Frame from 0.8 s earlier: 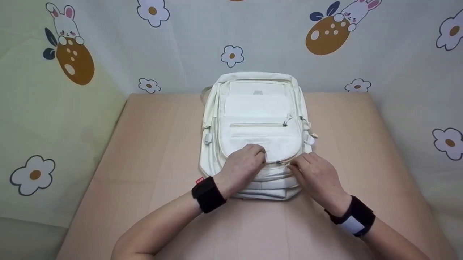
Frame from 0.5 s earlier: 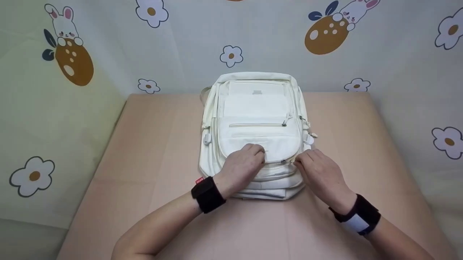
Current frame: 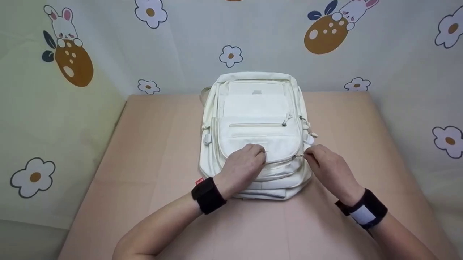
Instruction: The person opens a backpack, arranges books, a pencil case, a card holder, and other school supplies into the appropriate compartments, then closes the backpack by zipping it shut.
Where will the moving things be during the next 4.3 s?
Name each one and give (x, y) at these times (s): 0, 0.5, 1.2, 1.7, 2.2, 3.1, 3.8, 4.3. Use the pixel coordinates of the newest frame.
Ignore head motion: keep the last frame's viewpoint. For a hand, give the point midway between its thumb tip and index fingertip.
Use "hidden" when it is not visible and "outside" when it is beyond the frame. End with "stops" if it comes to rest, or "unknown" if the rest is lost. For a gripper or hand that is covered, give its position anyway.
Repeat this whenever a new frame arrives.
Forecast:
backpack zipper pull: (300, 155) (298, 157) (298, 156) (304, 143) (304, 139) (305, 132) (301, 119) (302, 121)
left hand: (260, 163) (273, 160) (276, 157) (276, 157) (280, 157) (288, 152) stops
right hand: (303, 158) (298, 162) (298, 159) (304, 147) (305, 143) (304, 136) (300, 123) (303, 126)

